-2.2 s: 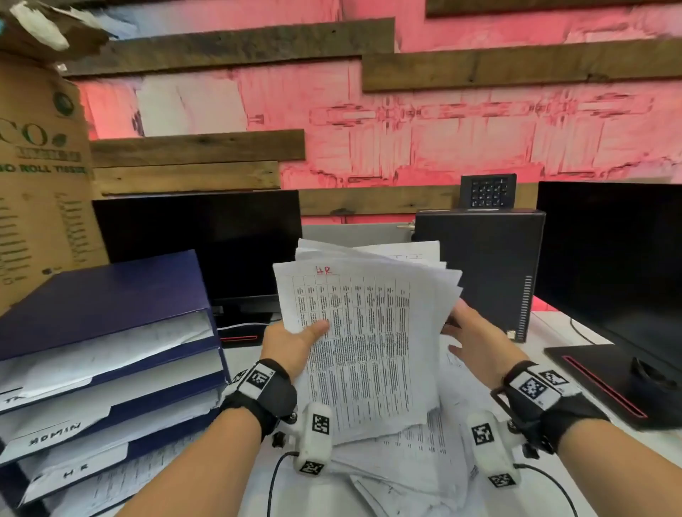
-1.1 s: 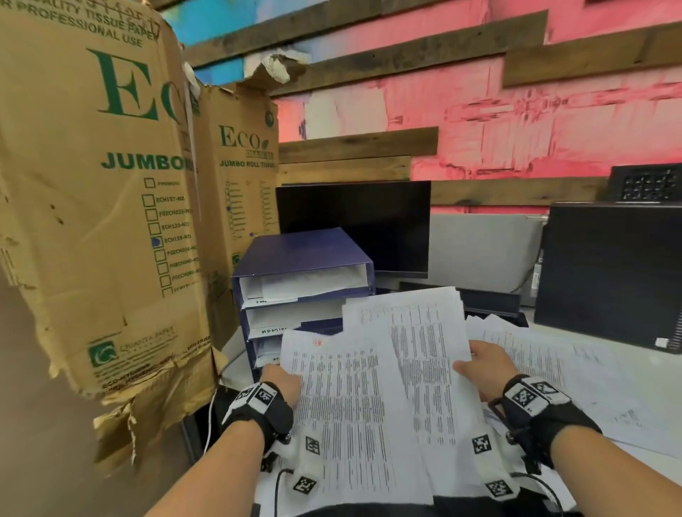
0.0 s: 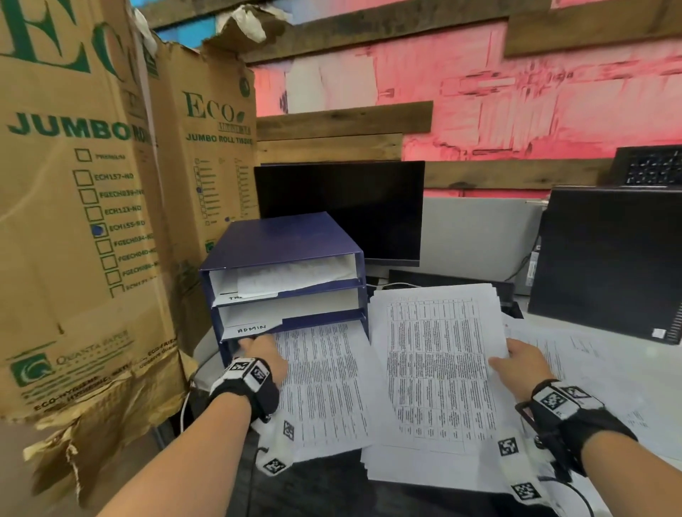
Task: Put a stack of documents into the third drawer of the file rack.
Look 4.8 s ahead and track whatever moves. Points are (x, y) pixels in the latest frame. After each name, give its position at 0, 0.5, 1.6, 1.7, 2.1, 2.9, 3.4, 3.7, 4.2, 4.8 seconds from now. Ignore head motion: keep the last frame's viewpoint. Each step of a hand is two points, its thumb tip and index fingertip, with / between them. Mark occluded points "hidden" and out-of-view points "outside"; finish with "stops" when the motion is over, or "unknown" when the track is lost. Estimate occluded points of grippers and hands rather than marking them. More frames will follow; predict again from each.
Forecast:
printed sheet marked HR in red: (325, 384) (327, 385) (310, 355) (306, 353) (311, 345) (323, 335) (299, 340) stops
thin bundle of printed table sheets: (439, 378) (435, 385) (427, 361) (428, 360) (438, 379) (438, 395) (430, 396) (432, 394) (432, 395) (434, 390)
left hand: (271, 362)/(271, 350) (296, 364)/(280, 341) (313, 412)/(316, 351) (319, 414)/(325, 362) (277, 365)/(313, 326) (296, 346)/(299, 343) (322, 409)/(304, 387) (334, 392)/(307, 368) (341, 368)/(326, 368) (383, 377)/(375, 361)
right hand: (498, 360)/(490, 350) (488, 363)/(483, 354) (491, 358)/(483, 355) (490, 360)/(482, 358) (497, 363)/(489, 361) (495, 376)/(486, 364) (487, 379)/(481, 368) (484, 381)/(479, 370) (487, 381)/(481, 371) (494, 381)/(489, 370)

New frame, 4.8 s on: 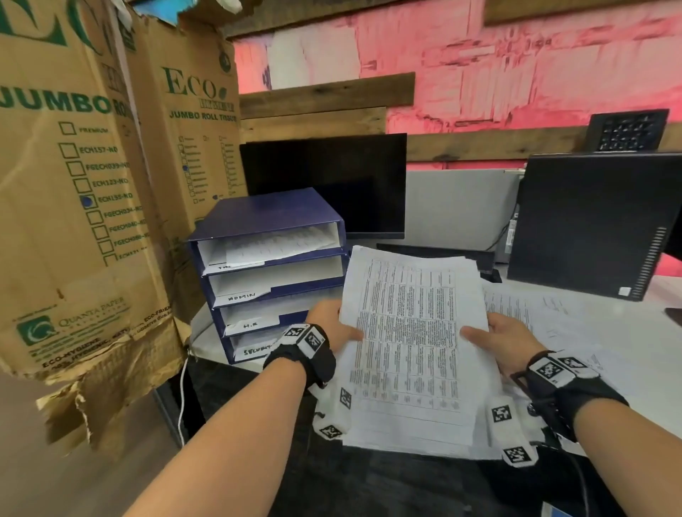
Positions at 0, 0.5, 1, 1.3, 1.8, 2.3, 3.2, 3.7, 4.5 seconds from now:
thin bundle of printed table sheets: (410, 343) (303, 384) (302, 401) (301, 363) (320, 351) (325, 346) (314, 331) (317, 324) (281, 338)
single printed table sheet: hidden (400, 382) (408, 355) (409, 347) (408, 352) (405, 354) (405, 354) (402, 353) (399, 385)
left hand: (364, 334)/(357, 321) (239, 358)/(231, 345) (248, 374)/(246, 364) (240, 352)/(240, 341) (284, 350)/(274, 341) (335, 380)/(321, 330) (295, 354)/(299, 330) (313, 334)/(302, 337) (336, 353)/(336, 344)
right hand: (464, 333)/(461, 324) (418, 348)/(410, 341) (455, 332)/(452, 325) (456, 328)/(453, 325) (452, 335)/(449, 332) (451, 334)/(448, 331) (450, 334)/(449, 332) (448, 332)/(448, 327) (470, 345)/(465, 343)

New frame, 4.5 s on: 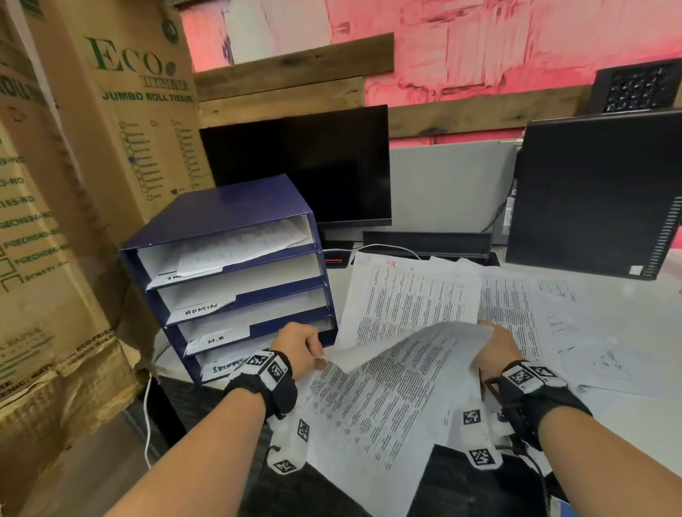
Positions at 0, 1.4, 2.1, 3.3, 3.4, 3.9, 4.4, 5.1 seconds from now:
single printed table sheet: (389, 400) (268, 448) (255, 426) (221, 418) (219, 421) (249, 394) (277, 369) (276, 352)
small stack of HR documents: (416, 304) (363, 358) (382, 339) (297, 402) (292, 402) (272, 367) (265, 323) (246, 318)
left hand: (316, 365)/(314, 357) (196, 431)/(198, 423) (174, 414)/(189, 405) (227, 380)/(225, 361) (216, 377)/(223, 367) (222, 365)/(225, 383) (203, 340)/(228, 361) (243, 377)/(232, 358)
right hand: (468, 346)/(463, 344) (387, 298)/(382, 302) (419, 281)/(411, 280) (323, 341)/(327, 348) (320, 346)/(323, 351) (306, 304)/(318, 318) (314, 310)/(314, 314) (299, 315)/(304, 305)

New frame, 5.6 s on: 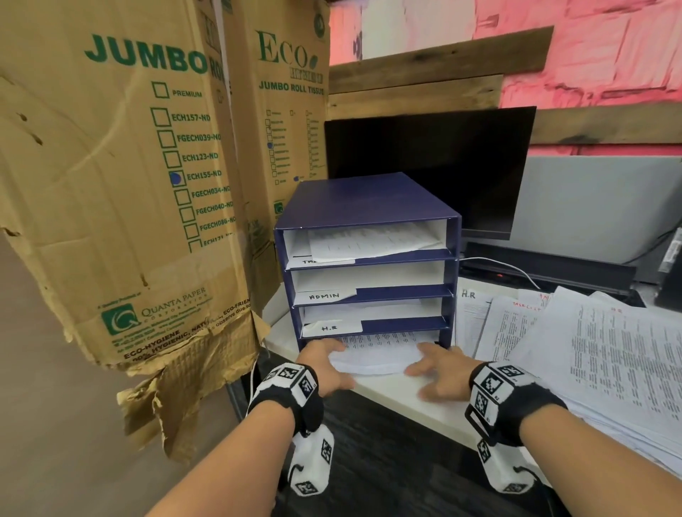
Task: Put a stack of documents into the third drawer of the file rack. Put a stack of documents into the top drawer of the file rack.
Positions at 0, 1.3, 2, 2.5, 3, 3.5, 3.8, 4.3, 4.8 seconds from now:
single printed table sheet: (378, 353) (379, 343) (341, 341) stops
thick stack of HR documents: (618, 357) (618, 357) (618, 357) (627, 363) (596, 372) (617, 390) (621, 391) (601, 369) (574, 391)
left hand: (354, 382)/(343, 346) (344, 370)/(347, 342) (424, 365)/(426, 373) (535, 360)/(516, 362) (529, 345)/(523, 334) (553, 362)/(544, 355) (561, 372)/(558, 355) (524, 357)/(528, 335) (510, 378)/(490, 349)
right hand: (420, 394)/(405, 366) (411, 371)/(398, 340) (558, 403)/(535, 372) outside/(667, 428) outside outside outside outside outside/(673, 386)

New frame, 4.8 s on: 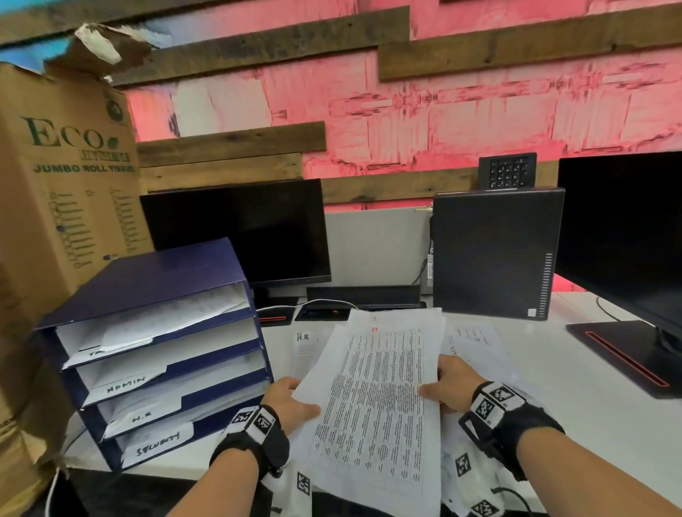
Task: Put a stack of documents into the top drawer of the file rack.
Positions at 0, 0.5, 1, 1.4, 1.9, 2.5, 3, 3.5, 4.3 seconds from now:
thick stack of HR documents: (375, 400) (376, 416) (360, 398) (355, 338) (353, 327) (336, 333) (309, 326) (339, 371) (320, 354)
left hand: (317, 407)/(304, 386) (321, 407)/(313, 400) (298, 400)/(286, 395) (297, 353)/(277, 332) (326, 352)/(301, 339) (292, 354)/(278, 346) (255, 325)/(249, 318) (268, 353)/(269, 348) (260, 321)/(231, 310)
right hand: (419, 391)/(412, 376) (420, 401)/(421, 385) (407, 392)/(404, 376) (401, 319)/(403, 301) (389, 359)/(406, 325) (378, 347)/(376, 333) (353, 342)/(353, 328) (375, 374)/(373, 348) (348, 360)/(353, 332)

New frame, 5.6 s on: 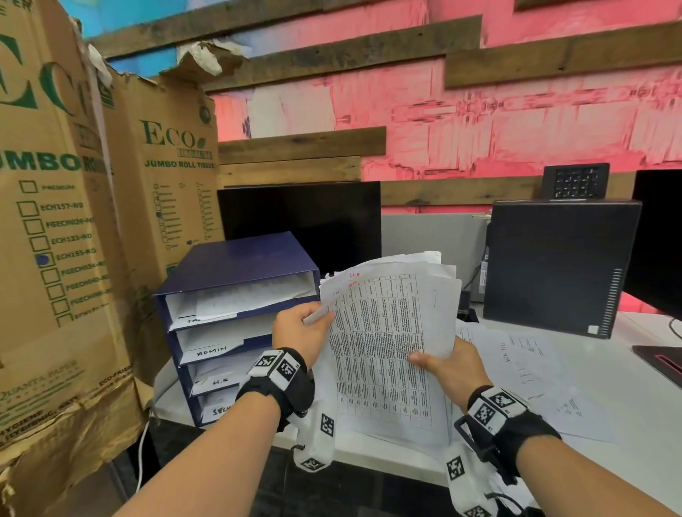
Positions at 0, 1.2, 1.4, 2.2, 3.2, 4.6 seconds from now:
thick stack of HR documents: (386, 346) (401, 319) (414, 310) (443, 314) (315, 412) (268, 413)
left hand: (331, 310)/(334, 312) (353, 281)/(344, 282) (366, 267)/(355, 260) (407, 267)/(386, 260) (258, 377)/(260, 373) (211, 405)/(203, 413)
right hand: (408, 354)/(417, 338) (432, 319)/(438, 307) (453, 308)/(456, 299) (469, 314)/(481, 280) (369, 399)/(358, 393) (313, 355)/(306, 356)

